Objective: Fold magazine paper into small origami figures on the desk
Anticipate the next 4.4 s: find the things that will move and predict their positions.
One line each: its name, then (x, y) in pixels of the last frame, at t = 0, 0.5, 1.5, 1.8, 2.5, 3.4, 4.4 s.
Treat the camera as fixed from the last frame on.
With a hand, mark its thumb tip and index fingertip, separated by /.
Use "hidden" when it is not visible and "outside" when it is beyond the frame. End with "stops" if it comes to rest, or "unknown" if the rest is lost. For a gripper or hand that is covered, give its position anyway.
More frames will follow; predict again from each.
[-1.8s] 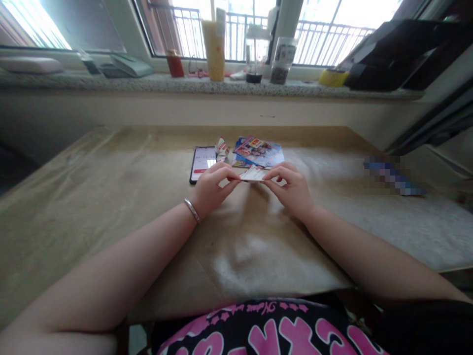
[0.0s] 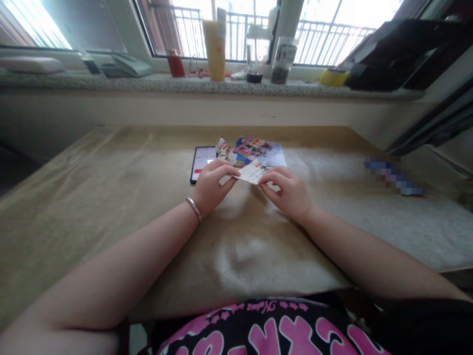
folded magazine paper piece: (252, 173) (240, 167) (251, 171) (251, 172) (251, 178) stops
left hand: (238, 176)/(239, 176) (242, 182)/(251, 182) (234, 174)/(232, 162) (234, 177)/(236, 165) (242, 186)/(247, 180) (248, 197)/(251, 188) (242, 195)/(248, 164)
right hand: (262, 184)/(260, 186) (256, 186)/(254, 187) (268, 176)/(269, 177) (266, 176)/(268, 178) (258, 178)/(266, 169) (257, 183)/(256, 170) (259, 189)/(251, 166)

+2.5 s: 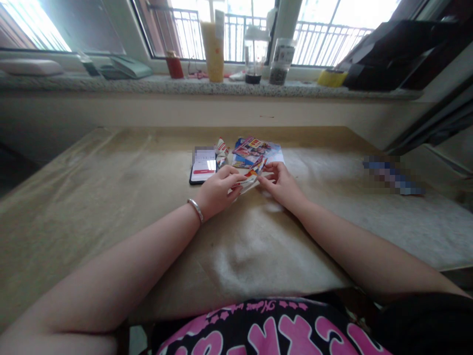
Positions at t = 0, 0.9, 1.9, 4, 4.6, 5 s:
left hand: (241, 187)/(247, 180) (248, 197)/(250, 189) (242, 196)/(247, 165) (250, 191)/(248, 178) (244, 192)/(244, 179) (246, 189)/(245, 177)
right hand: (257, 179)/(265, 169) (257, 183)/(255, 170) (259, 190)/(251, 167) unknown

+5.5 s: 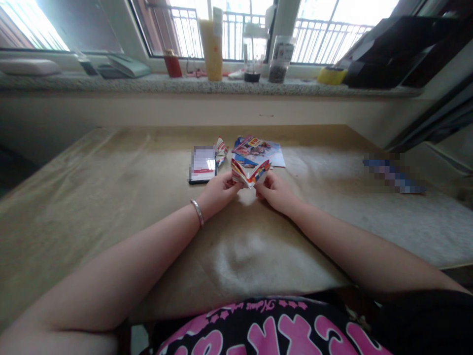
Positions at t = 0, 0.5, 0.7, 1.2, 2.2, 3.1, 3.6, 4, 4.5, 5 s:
folded magazine paper piece: (248, 180) (248, 186) (248, 184) (246, 187) (249, 187) (247, 187) (249, 188) (246, 190) (245, 191) (244, 194)
right hand: (251, 183)/(253, 181) (250, 188)/(250, 186) (251, 185)/(251, 182) (249, 188)/(253, 187) (251, 186)/(252, 188) (250, 183)/(252, 180) (250, 184)/(253, 180) (249, 188)/(249, 177) (249, 190)/(245, 178) (245, 193)/(245, 181)

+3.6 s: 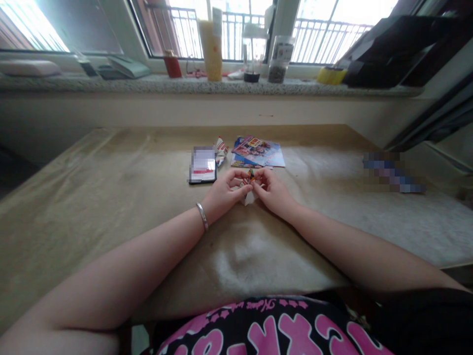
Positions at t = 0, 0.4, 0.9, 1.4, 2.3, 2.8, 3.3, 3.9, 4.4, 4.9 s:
left hand: (253, 187)/(248, 179) (244, 185)/(246, 175) (243, 189)/(248, 179) (245, 194)/(247, 185) (242, 199)/(247, 183) (243, 199)/(247, 184) (245, 201)/(248, 184) (242, 203)/(245, 201) (235, 201)/(245, 197) (232, 202)/(244, 199)
right hand: (250, 184)/(253, 180) (250, 188)/(249, 177) (249, 190)/(246, 178) (246, 193)/(245, 181) (249, 203)/(244, 206) (251, 209)/(249, 212) (253, 202)/(247, 205) (253, 206)/(248, 208) (252, 202)/(249, 203) (247, 195)/(240, 187)

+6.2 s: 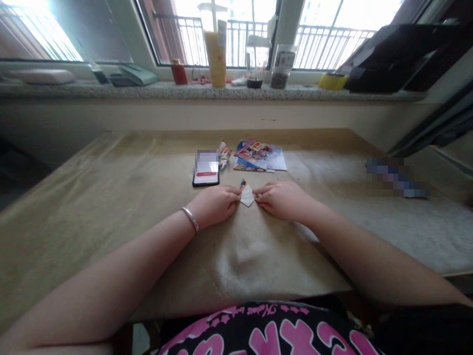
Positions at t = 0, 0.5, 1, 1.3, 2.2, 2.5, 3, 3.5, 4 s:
left hand: (233, 203)/(243, 202) (232, 205)/(242, 203) (233, 200)/(242, 195) (234, 198)/(236, 198) (232, 199)/(232, 199) (234, 200)/(231, 202) (234, 198)/(236, 200) (234, 200)/(237, 199) (237, 200)/(235, 203)

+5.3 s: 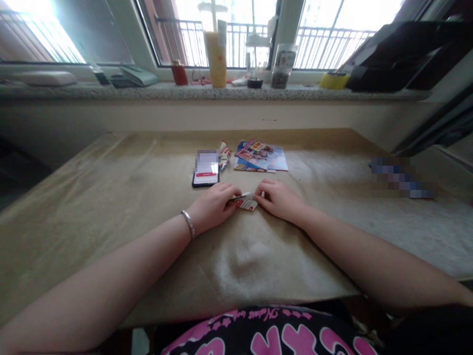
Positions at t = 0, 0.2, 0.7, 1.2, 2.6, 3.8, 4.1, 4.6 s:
left hand: (236, 203)/(239, 200) (239, 205)/(240, 200) (235, 198)/(240, 197) (238, 200)/(243, 199) (225, 205)/(229, 209) (230, 201)/(239, 197) (237, 206)/(243, 196) (239, 210)/(247, 194)
right hand: (256, 198)/(258, 200) (255, 196)/(257, 199) (255, 196)/(254, 196) (255, 197)/(254, 198) (263, 202)/(260, 205) (261, 195)/(253, 185) (255, 201)/(248, 194) (253, 197)/(249, 194)

